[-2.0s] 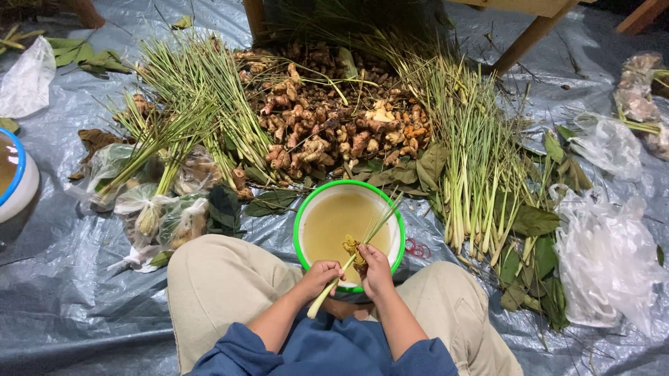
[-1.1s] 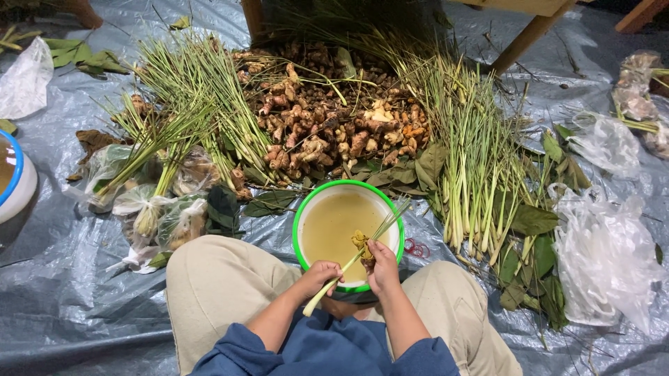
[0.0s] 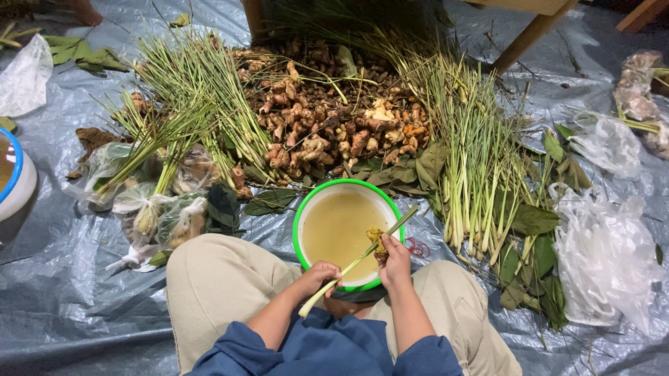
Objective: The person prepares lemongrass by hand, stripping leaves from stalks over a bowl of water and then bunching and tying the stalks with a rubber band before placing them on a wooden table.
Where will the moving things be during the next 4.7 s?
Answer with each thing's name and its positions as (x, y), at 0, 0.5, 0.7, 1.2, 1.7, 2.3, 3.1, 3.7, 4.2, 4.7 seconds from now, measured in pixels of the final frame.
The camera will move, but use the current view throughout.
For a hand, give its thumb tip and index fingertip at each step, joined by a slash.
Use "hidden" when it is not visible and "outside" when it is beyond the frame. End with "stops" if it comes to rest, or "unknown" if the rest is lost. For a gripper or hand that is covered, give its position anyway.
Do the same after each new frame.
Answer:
lemongrass stalk: (359, 260) (357, 261) (351, 263) stops
yellow-brown scrubbing rag: (376, 244) (378, 244) (376, 243) (378, 243) (381, 242) (386, 244) (399, 243) (403, 240) (407, 238) (412, 238)
left hand: (341, 274)/(342, 283) (339, 276)/(339, 285) (332, 280)/(331, 287) (326, 282)/(326, 289) stops
right hand: (383, 233)/(381, 233) (385, 233)/(382, 233) (383, 233)/(381, 234) (384, 233)/(382, 234) (386, 233)/(386, 232) (390, 233)/(389, 235) (405, 233)/(403, 236) (410, 232)/(407, 232) (417, 232)/(413, 232) (422, 232)/(418, 233)

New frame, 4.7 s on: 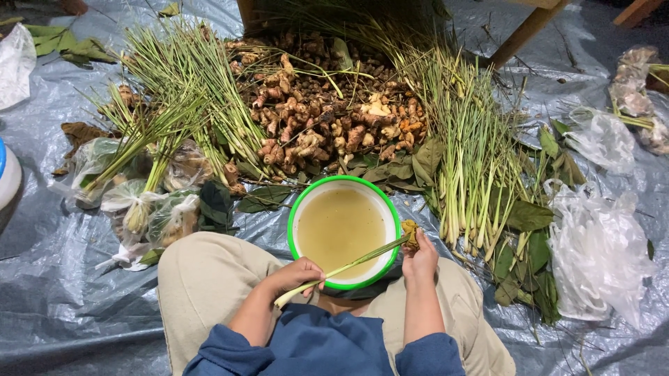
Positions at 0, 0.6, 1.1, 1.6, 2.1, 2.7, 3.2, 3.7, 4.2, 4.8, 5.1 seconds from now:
lemongrass stalk: (347, 265) (339, 267) (331, 224) (337, 230) (345, 238) (350, 242) (350, 248) (349, 248) (347, 242) (348, 248) (352, 251)
yellow-brown scrubbing rag: (410, 235) (427, 235) (421, 232) (349, 250) (331, 260) (334, 261) (346, 251) (345, 248) (331, 259) (337, 258) (348, 252)
left hand: (324, 278)/(325, 287) (322, 278)/(323, 286) (321, 252)/(331, 257) (332, 259)/(342, 262) (334, 264)/(331, 278) (334, 263)/(335, 275) (335, 266)/(334, 276) (335, 265)/(338, 277) (332, 259)/(335, 275) (336, 266)/(337, 281) (338, 271)/(337, 283)
right hand: (420, 229)/(416, 230) (443, 230)/(437, 227) (441, 232)/(430, 231) (359, 239)/(352, 241) (334, 257)/(331, 255) (333, 262)/(334, 259) (348, 244)/(350, 248) (350, 243)/(353, 249) (332, 256)/(335, 261) (340, 251)/(341, 257) (350, 244)/(351, 250)

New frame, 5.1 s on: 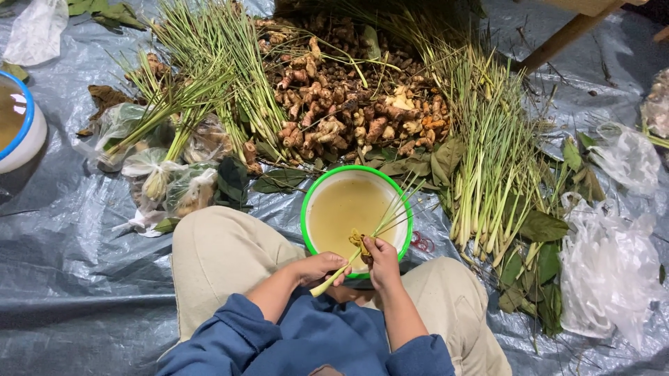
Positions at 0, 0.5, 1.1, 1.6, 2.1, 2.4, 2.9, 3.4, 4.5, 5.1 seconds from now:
lemongrass stalk: (366, 244) (370, 247) (346, 257) (348, 257) (350, 259) (350, 258) (351, 259) (352, 259) stops
yellow-brown scrubbing rag: (361, 244) (374, 243) (350, 250) (351, 251) (359, 248) (362, 247) (371, 244) (374, 242) (384, 240) (392, 236)
right hand: (364, 237)/(364, 243) (377, 232)/(376, 238) (351, 239)/(349, 243) (356, 242)/(354, 247) (361, 238)/(361, 245) (366, 237)/(365, 243) (374, 231)/(374, 238) (378, 230)/(377, 239) (387, 227)/(385, 230) (397, 226)/(394, 228)

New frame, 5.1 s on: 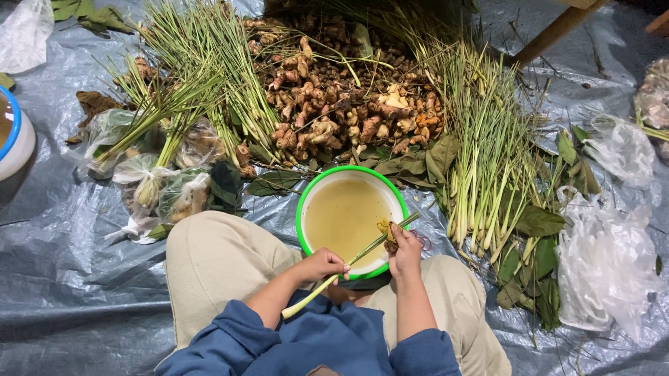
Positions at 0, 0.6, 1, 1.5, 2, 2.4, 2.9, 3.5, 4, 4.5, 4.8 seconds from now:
lemongrass stalk: (351, 262) (352, 263) (351, 264) (351, 263) (350, 264) (349, 265) (348, 266) (349, 266) (350, 266) (345, 263) (339, 247)
yellow-brown scrubbing rag: (388, 234) (395, 232) (398, 230) (400, 230) (401, 230) (403, 230) (405, 230) (409, 229) (413, 228) (428, 228) (430, 227)
left hand: (348, 268)/(349, 273) (348, 270)/(349, 276) (347, 270)/(348, 277) (347, 271)/(348, 278) (348, 271)/(348, 278) (348, 271)/(348, 278) (349, 272)/(348, 279) (349, 273)/(347, 280) (348, 275)/(347, 282) (345, 266)/(345, 277) (338, 247)/(344, 258)
right hand: (392, 224)/(390, 226) (401, 222)/(398, 224) (404, 221)/(401, 222) (406, 220)/(403, 221) (408, 220)/(405, 221) (409, 220)/(406, 221) (412, 220)/(408, 222) (417, 220)/(413, 222) (421, 220)/(418, 224) (441, 222)/(433, 229) (447, 224)/(435, 229)

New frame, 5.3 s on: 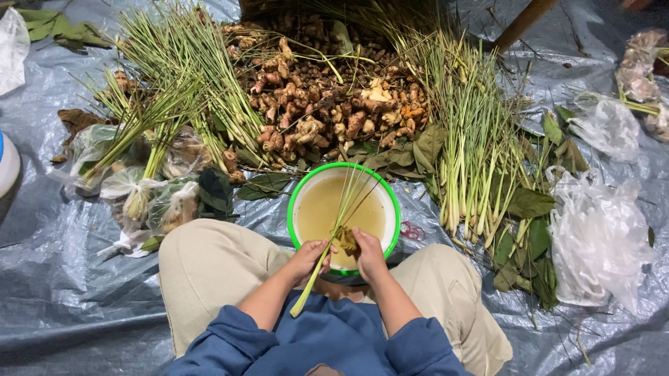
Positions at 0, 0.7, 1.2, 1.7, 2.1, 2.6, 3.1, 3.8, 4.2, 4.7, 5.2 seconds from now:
lemongrass stalk: (330, 242) (361, 233) (363, 224) (357, 215) (360, 214) (364, 225) (372, 230) (363, 223) (361, 217) (369, 220) (378, 227)
yellow-brown scrubbing rag: (347, 240) (367, 232) (354, 231) (336, 247) (337, 249) (352, 240) (368, 232) (348, 238) (338, 248) (347, 241) (369, 232)
left hand: (328, 238)/(335, 250) (340, 254)/(339, 267) (340, 256)/(340, 267) (338, 250)/(333, 258) (340, 252)/(332, 261) (342, 259)/(340, 266) (341, 262)/(341, 271) (337, 252)/(339, 264) (336, 249)/(333, 263) (337, 250)/(335, 265) (340, 255)/(337, 271)
right hand: (355, 226)/(346, 233) (370, 219)/(369, 224) (362, 222)/(358, 229) (333, 247)/(338, 250) (336, 244)/(340, 249) (353, 232)/(355, 239) (372, 223)/(373, 229) (351, 231)/(354, 239) (335, 243)/(340, 248) (345, 238)/(349, 243) (370, 223)/(374, 231)

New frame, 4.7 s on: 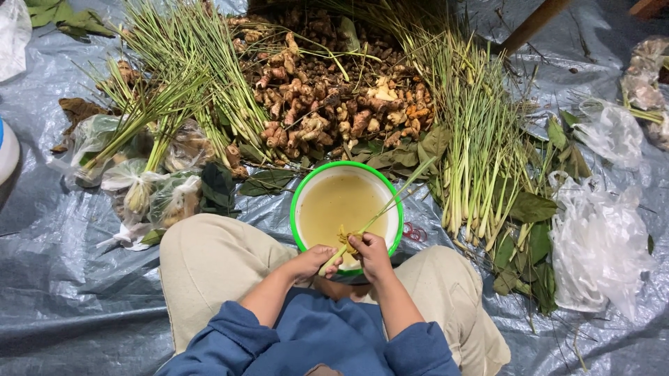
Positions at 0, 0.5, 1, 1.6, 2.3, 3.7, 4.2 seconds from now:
lemongrass stalk: (373, 219) (382, 227) (382, 227) (370, 227) (361, 215) (378, 232) (366, 238)
yellow-brown scrubbing rag: (350, 240) (373, 232) (378, 231) (365, 228) (341, 246) (376, 232) (367, 232)
left hand: (341, 249)/(338, 264) (344, 254)/(340, 270) (346, 258)/(344, 272) (346, 259)/(344, 269) (339, 248)/(334, 259) (344, 262)/(344, 273) (341, 255)/(343, 268)
right hand: (349, 237)/(352, 242) (374, 223)/(378, 231) (381, 219)/(381, 227) (371, 220)/(369, 229) (337, 244)/(342, 248) (376, 227)/(380, 230) (370, 227)/(372, 229)

